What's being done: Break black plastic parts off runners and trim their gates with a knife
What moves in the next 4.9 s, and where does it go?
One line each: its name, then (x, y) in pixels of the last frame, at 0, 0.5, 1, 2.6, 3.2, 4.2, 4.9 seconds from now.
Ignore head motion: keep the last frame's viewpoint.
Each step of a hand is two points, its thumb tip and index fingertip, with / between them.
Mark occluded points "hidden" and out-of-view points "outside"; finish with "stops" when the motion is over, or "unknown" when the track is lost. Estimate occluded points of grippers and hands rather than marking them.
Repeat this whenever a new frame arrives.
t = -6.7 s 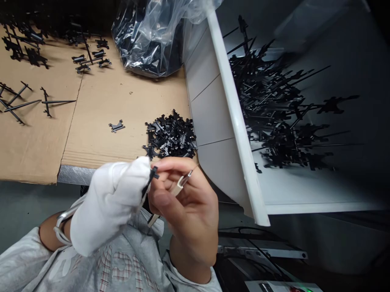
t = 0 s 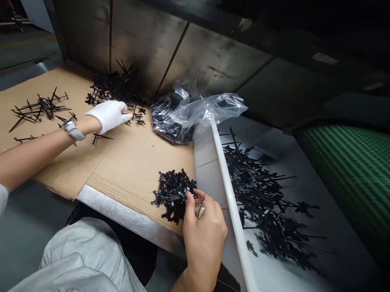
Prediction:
metal trimming knife: (200, 208) (174, 202) (192, 208) (207, 235) (226, 222) (176, 226) (167, 219)
black plastic runner: hidden (139, 118) (155, 165) (162, 184) (163, 186) (167, 178) (166, 176)
right hand: (192, 190)/(188, 190) (160, 201)/(161, 190) (191, 212)/(181, 190) (190, 229)/(205, 200) (208, 221)/(219, 203) (165, 228)/(184, 202) (158, 219)/(164, 194)

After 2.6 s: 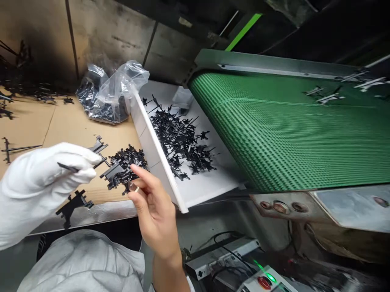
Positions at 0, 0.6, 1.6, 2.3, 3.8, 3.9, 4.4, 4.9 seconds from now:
metal trimming knife: (136, 189) (148, 171) (113, 198) (104, 197) (91, 205) (91, 205) (104, 201) (130, 182)
black plastic runner: (88, 169) (87, 171) (89, 161) (89, 160) (91, 153) (90, 152) (91, 153) (91, 172)
left hand: (82, 167)/(90, 169) (85, 166)/(89, 172) (87, 156)/(97, 164) (88, 157)/(98, 160) (94, 147)/(93, 153) (92, 145)/(93, 152) (100, 138)/(94, 148) (65, 174)/(54, 150)
right hand: (127, 192)/(126, 164) (140, 177)/(137, 160) (110, 204)/(110, 174) (102, 201)/(90, 177) (88, 212)/(71, 189) (88, 211)/(72, 190) (68, 198)/(93, 181) (108, 175)/(117, 181)

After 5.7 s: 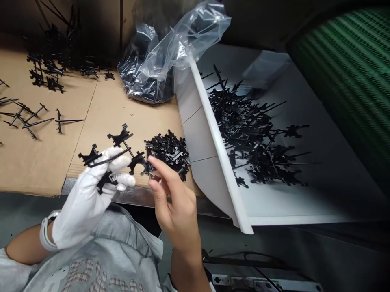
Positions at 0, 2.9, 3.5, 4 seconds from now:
metal trimming knife: (155, 177) (166, 181) (143, 195) (142, 203)
black plastic runner: (116, 158) (125, 179) (111, 173) (113, 177)
left hand: (114, 164)/(106, 152) (130, 192)/(133, 186) (119, 180)/(124, 180) (125, 183)/(126, 188)
right hand: (151, 179)/(140, 157) (138, 169)/(148, 183) (138, 201)/(125, 179) (131, 212)/(118, 193)

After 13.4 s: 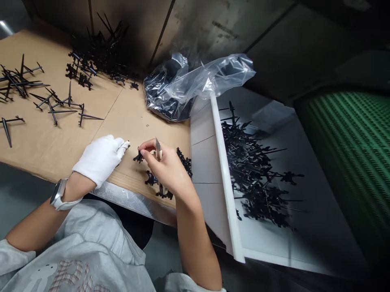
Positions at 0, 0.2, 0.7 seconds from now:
metal trimming knife: (158, 151) (167, 154) (147, 151)
small black plastic part: (139, 157) (146, 157) (127, 149)
small black plastic part: (127, 144) (123, 147) (114, 144)
left hand: (124, 145)/(120, 151) (119, 140)/(118, 144) (118, 135)/(118, 127)
right hand: (141, 150)/(138, 153) (149, 152)/(146, 155) (132, 147)/(131, 149)

